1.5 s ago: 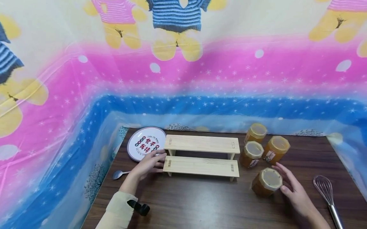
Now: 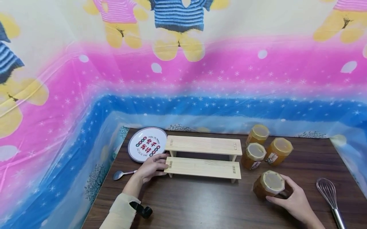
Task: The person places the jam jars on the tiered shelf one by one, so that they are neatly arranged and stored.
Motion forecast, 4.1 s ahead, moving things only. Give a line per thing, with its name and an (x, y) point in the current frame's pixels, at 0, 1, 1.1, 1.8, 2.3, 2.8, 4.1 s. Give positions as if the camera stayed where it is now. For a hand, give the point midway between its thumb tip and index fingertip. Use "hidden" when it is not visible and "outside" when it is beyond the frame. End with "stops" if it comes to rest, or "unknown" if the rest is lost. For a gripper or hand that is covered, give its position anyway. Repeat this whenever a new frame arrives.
amber jam jar with pale lid: (270, 185) (259, 170) (257, 168) (229, 149) (207, 138) (190, 134) (186, 133)
right hand: (262, 181) (253, 167) (251, 165) (224, 148) (203, 137) (187, 132) (183, 132)

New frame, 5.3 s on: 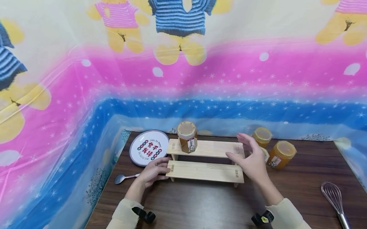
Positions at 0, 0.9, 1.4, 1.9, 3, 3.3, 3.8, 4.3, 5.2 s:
amber jam jar with pale lid: (258, 159) (258, 159) (257, 159) (256, 159) (256, 160) (257, 158) (260, 155) (261, 148) (244, 141)
right hand: (226, 142) (253, 151) (252, 155) (250, 156) (248, 156) (250, 155) (253, 151) (253, 145) (237, 138)

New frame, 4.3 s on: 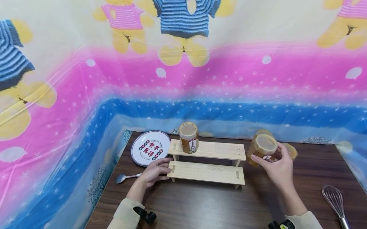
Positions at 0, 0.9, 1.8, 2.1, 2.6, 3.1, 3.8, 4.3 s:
amber jam jar with pale lid: (262, 149) (245, 142) (227, 139) stops
right hand: (254, 147) (239, 139) (222, 137) (221, 137) (221, 137) (222, 138) (244, 136) (266, 137)

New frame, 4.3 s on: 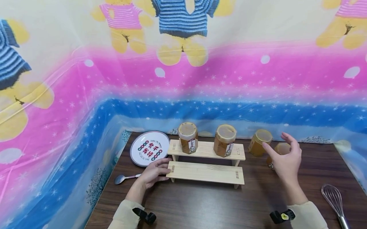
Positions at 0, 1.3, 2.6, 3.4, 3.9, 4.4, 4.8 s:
orange jam jar with yellow lid: (282, 156) (282, 157) (283, 157) (271, 164) (253, 169) (234, 170) (218, 168)
right hand: (265, 136) (274, 152) (274, 153) (261, 160) (244, 165) (225, 166) (210, 164)

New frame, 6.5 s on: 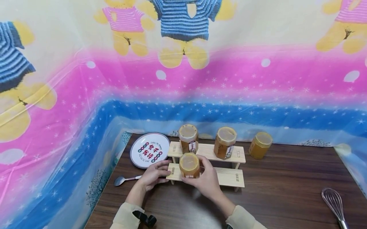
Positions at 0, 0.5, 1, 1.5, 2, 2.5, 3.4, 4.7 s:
right hand: (184, 164) (184, 164) (186, 164) (201, 168) (225, 168) (246, 163) (257, 145) (254, 142)

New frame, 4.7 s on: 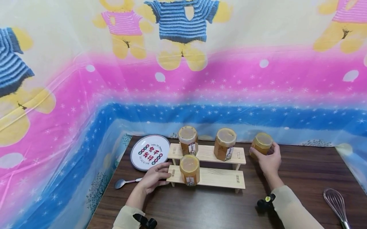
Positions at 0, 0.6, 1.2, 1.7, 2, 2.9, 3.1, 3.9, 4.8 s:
golden jam jar with yellow lid: (261, 146) (263, 147) (264, 153) (261, 162) (255, 168) (229, 174) (226, 174) stops
right hand: (254, 142) (256, 143) (256, 149) (253, 158) (247, 163) (222, 169) (219, 169) stops

